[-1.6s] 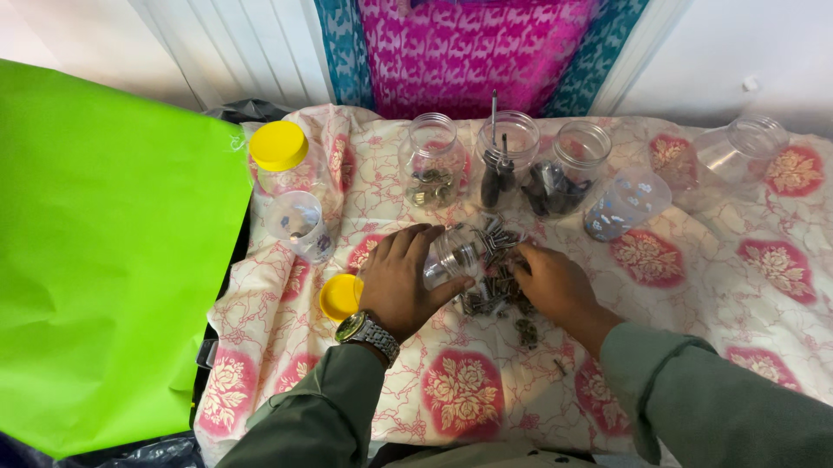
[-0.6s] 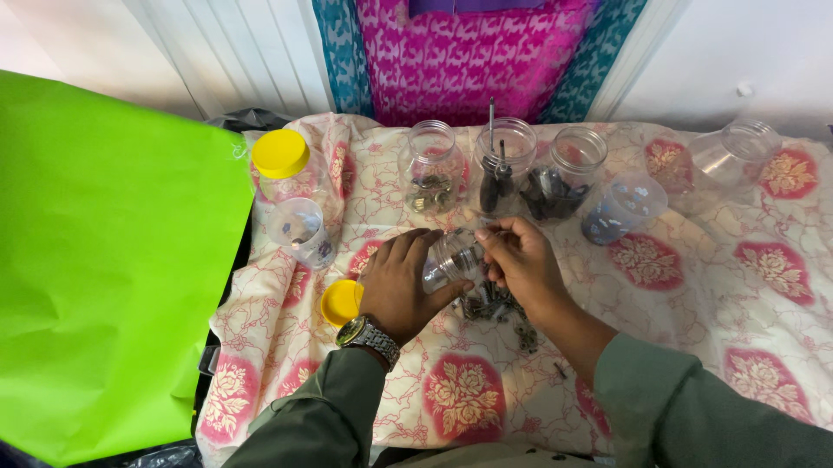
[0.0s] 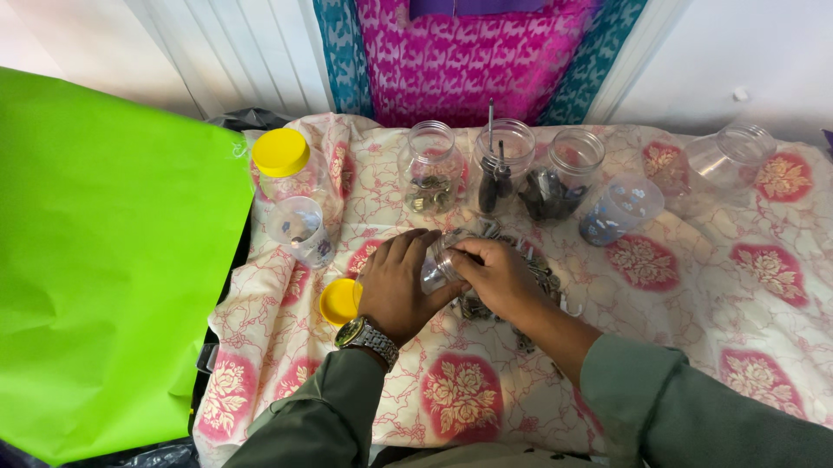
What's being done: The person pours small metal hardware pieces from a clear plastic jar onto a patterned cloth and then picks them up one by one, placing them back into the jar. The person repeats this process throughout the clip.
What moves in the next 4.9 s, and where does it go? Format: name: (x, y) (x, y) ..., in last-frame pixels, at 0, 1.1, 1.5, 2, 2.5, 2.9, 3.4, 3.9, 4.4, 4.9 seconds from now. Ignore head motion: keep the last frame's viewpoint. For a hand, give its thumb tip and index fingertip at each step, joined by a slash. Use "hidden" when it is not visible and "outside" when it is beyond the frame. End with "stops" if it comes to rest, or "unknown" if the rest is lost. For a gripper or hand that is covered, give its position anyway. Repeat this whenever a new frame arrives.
left hand: (465, 287)/(434, 232) (452, 279)/(415, 227) (453, 280)/(417, 227) (454, 280)/(420, 229) (452, 282)/(422, 228) (453, 281)/(419, 230) (452, 282)/(420, 230) (449, 278)/(413, 226) (451, 274)/(416, 222) (468, 272)/(437, 217)
right hand: (450, 257)/(449, 263) (467, 302)/(473, 289) (471, 299)/(482, 287) (482, 274)/(487, 276) (442, 253)/(443, 255) (468, 271)/(470, 260) (472, 300)/(477, 290) (476, 303)/(488, 291) (525, 225)/(525, 239) (485, 210)/(482, 219)

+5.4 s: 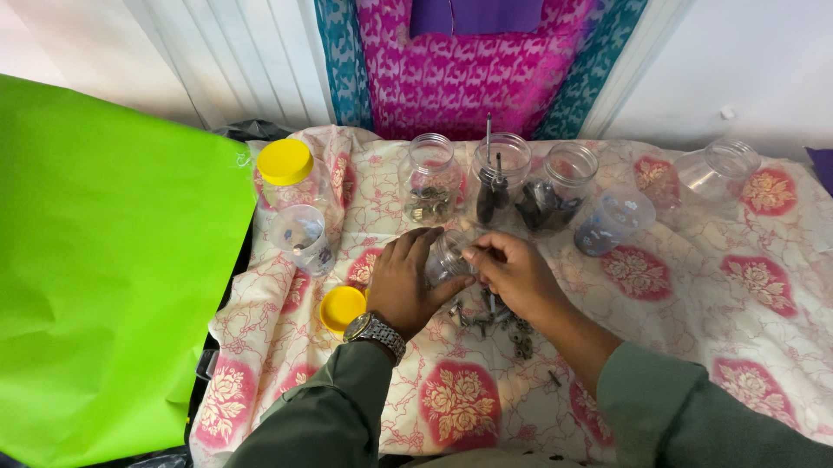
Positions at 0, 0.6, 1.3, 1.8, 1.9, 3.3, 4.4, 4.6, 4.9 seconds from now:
small clear plastic jar: (446, 259) (438, 259) (434, 257) (430, 253) (431, 254) (437, 255) (436, 259) stops
pile of small metal hardware: (497, 309) (497, 309) (501, 268) (520, 265) (519, 265) (496, 272) (491, 286) stops
left hand: (469, 282)/(439, 226) (457, 274)/(421, 224) (453, 276)/(416, 226) (449, 273)/(412, 225) (449, 273)/(412, 224) (455, 275)/(419, 226) (456, 283)/(419, 230) stops
right hand: (467, 252)/(465, 257) (468, 377)/(456, 356) (508, 317)/(494, 307) (450, 340)/(429, 314) (449, 334)/(430, 311) (512, 279)/(507, 255) (536, 286)/(529, 275) (527, 293)/(521, 275) (523, 288)/(524, 276)

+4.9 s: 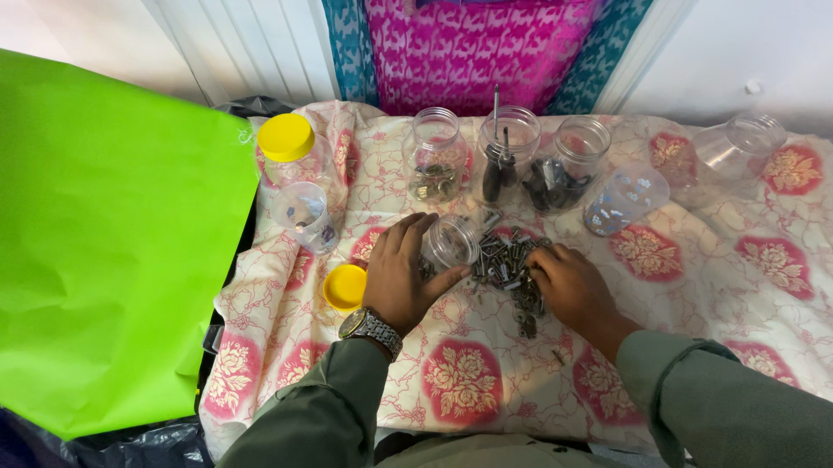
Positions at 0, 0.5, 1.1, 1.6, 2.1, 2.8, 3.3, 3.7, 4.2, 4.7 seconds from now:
right hand: (533, 273)/(534, 261) (520, 270)/(523, 263) (516, 286)/(519, 276) (481, 231)/(488, 232) (472, 235)/(472, 230) (556, 303)/(565, 292) (554, 293)/(560, 288) (551, 280)/(553, 272) (561, 274)/(555, 263) (549, 282)/(556, 274)

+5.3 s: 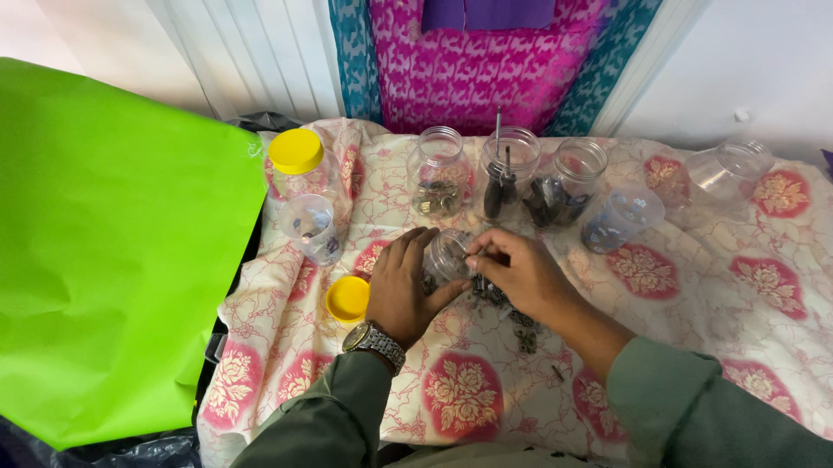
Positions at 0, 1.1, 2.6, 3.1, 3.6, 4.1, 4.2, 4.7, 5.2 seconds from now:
right hand: (472, 260)/(472, 254) (557, 289)/(556, 280) (455, 267)/(455, 263) (493, 249)/(486, 247) (536, 281)/(541, 280) (535, 281)/(540, 278) (531, 274)/(536, 272) (472, 237)/(473, 235) (458, 264)/(461, 265)

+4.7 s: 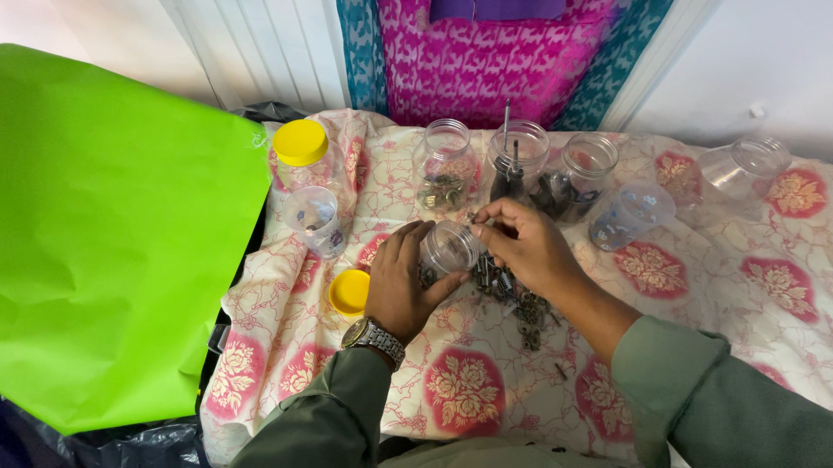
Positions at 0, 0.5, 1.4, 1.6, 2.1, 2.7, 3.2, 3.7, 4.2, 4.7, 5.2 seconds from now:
small brass screw: hidden hidden hidden hidden hidden (514, 225) (460, 234) hidden hidden hidden hidden
right hand: (477, 230)/(478, 228) (463, 257)/(465, 258) (524, 275)/(530, 250) (524, 276)/(531, 253) (530, 272)/(534, 255) (518, 234)/(520, 232) (465, 247)/(467, 242) (460, 255)/(453, 258) (521, 278)/(522, 270) (515, 278)/(516, 263) (510, 290)/(515, 278)

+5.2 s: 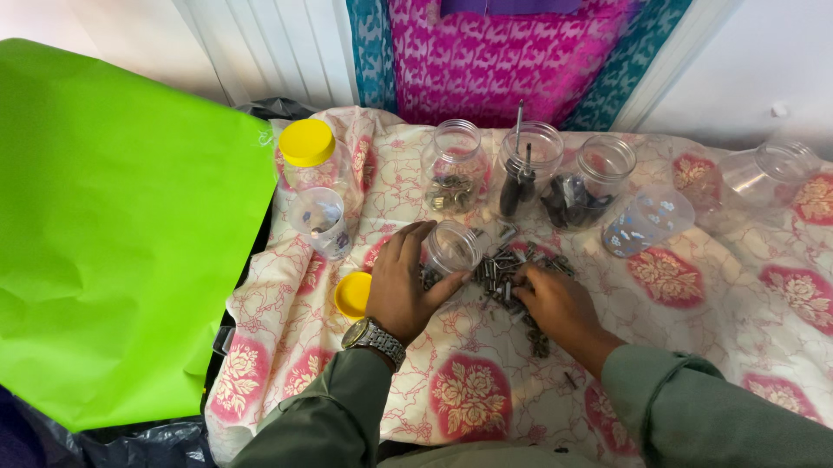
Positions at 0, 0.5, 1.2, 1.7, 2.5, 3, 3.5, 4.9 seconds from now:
right hand: (515, 292)/(521, 280) (516, 291)/(524, 285) (462, 243)/(459, 241) (477, 248)/(468, 242) (511, 277)/(514, 260) (522, 279)/(527, 270) (476, 237)/(477, 228) (520, 344)/(525, 316)

